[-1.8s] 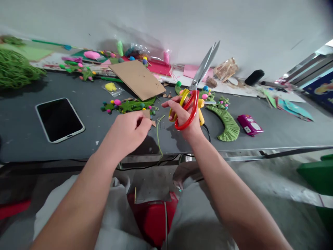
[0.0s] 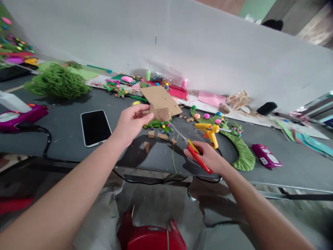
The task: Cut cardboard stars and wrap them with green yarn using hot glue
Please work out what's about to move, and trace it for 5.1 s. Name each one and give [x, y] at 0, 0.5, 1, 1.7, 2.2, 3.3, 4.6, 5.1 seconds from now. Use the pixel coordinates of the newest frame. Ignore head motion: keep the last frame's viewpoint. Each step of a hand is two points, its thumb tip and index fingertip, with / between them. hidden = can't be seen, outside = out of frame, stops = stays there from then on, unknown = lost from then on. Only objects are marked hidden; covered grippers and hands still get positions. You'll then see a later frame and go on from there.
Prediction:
small cardboard star cutout: [161, 114] [165, 117] [165, 117] [166, 116] [166, 117] [167, 118] [165, 118] [152, 113]
left hand: [155, 116]/[152, 109] [159, 121]/[156, 112] [159, 122]/[156, 114] [160, 122]/[157, 114] [160, 123]/[157, 113] [162, 123]/[159, 113] [161, 123]/[157, 114] [151, 113]/[147, 106]

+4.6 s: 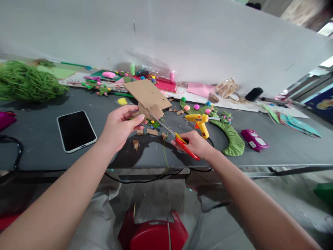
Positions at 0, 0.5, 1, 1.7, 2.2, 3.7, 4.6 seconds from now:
small cardboard star cutout: [151, 112] [137, 109] [136, 113] [139, 116] [144, 115] [145, 116] [144, 117]
left hand: [146, 118]/[142, 109] [135, 109]/[130, 101] [138, 113]/[133, 103] [138, 113]/[135, 104] [143, 115]/[140, 105] [144, 116]/[141, 107] [143, 118]/[141, 110]
right hand: [171, 144]/[184, 149] [171, 148]/[185, 148] [170, 150]/[183, 150] [172, 151]/[184, 150] [172, 151]/[184, 150] [170, 147]/[186, 150] [169, 149]/[185, 150]

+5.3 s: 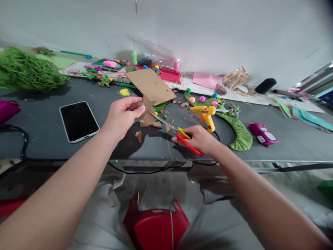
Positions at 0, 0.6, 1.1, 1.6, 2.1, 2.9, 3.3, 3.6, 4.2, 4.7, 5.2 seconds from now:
red and yellow handled scissors: [176, 131] [177, 133] [181, 122] [178, 123] [175, 122] [178, 119] [175, 120] stops
small cardboard star cutout: [147, 108] [141, 104] [151, 103] [149, 101] [150, 105] [154, 105] [147, 102] [144, 99] [149, 101] [151, 104] [151, 103]
left hand: [146, 109]/[144, 100] [143, 106]/[139, 100] [152, 107]/[148, 100] [154, 104]/[150, 100] [157, 107]/[153, 102] [159, 108]/[155, 104] [150, 105]/[144, 98] [147, 103]/[141, 94] [153, 104]/[146, 98] [156, 106]/[148, 102] [156, 106]/[147, 102]
right hand: [174, 141]/[190, 143] [175, 141]/[191, 143] [178, 131]/[190, 139] [174, 132]/[185, 139] [170, 131]/[182, 138] [170, 125]/[183, 137] [171, 129]/[183, 137] [169, 132]/[183, 139] [168, 133]/[183, 139] [171, 133]/[183, 139] [172, 132]/[183, 139]

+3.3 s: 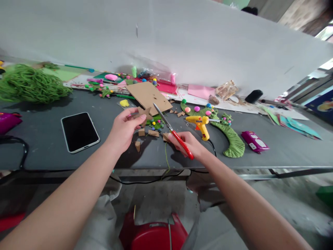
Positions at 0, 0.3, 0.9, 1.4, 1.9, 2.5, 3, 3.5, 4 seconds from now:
left hand: [148, 116]/[143, 110] [146, 114]/[141, 106] [151, 116]/[145, 110] [154, 118]/[147, 114] [154, 117]/[146, 113] [155, 118]/[149, 115] [155, 117]/[149, 115] [149, 115]/[144, 112] [153, 115]/[149, 109]
right hand: [168, 138]/[180, 146] [166, 142]/[179, 147] [165, 142]/[179, 147] [167, 142]/[179, 147] [168, 141]/[180, 147] [168, 140]/[180, 148] [167, 138]/[179, 148] [167, 140]/[173, 149] [168, 142]/[172, 150]

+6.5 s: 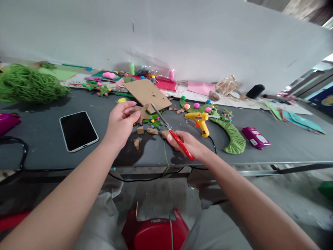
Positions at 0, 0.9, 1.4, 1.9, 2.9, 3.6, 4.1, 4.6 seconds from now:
red and yellow handled scissors: [171, 130] [171, 131] [170, 131] [170, 130] [173, 128] [186, 120] [174, 125] [173, 130]
small cardboard star cutout: [143, 113] [147, 113] [147, 115] [148, 116] [148, 116] [165, 129] [153, 122] [146, 119]
left hand: [143, 113]/[138, 105] [146, 112]/[142, 104] [147, 114]/[143, 106] [150, 114]/[146, 112] [152, 121]/[147, 114] [169, 134]/[165, 126] [159, 128]/[155, 121] [151, 122]/[148, 118]
right hand: [166, 139]/[175, 145] [166, 142]/[175, 146] [165, 141]/[177, 146] [164, 139]/[178, 144] [168, 137]/[177, 144] [170, 133]/[179, 133] [170, 131]/[176, 138] [170, 142]/[178, 141]

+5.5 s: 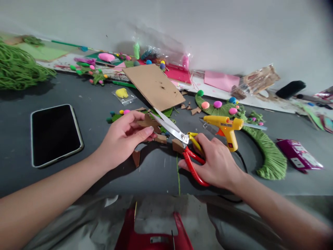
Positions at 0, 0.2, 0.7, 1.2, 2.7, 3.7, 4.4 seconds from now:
small cardboard star cutout: [149, 124] [150, 127] [148, 126] [150, 126] [147, 128] [147, 128] [132, 114]
left hand: [155, 129]/[151, 124] [155, 130]/[149, 124] [155, 131]/[149, 124] [155, 132]/[151, 125] [152, 133]/[148, 126] [152, 134]/[149, 127] [140, 122]/[127, 96]
right hand: [179, 160]/[198, 151] [178, 160]/[198, 151] [180, 163]/[200, 152] [182, 164]/[201, 154] [181, 166]/[197, 153] [186, 157]/[205, 158] [185, 162]/[203, 158]

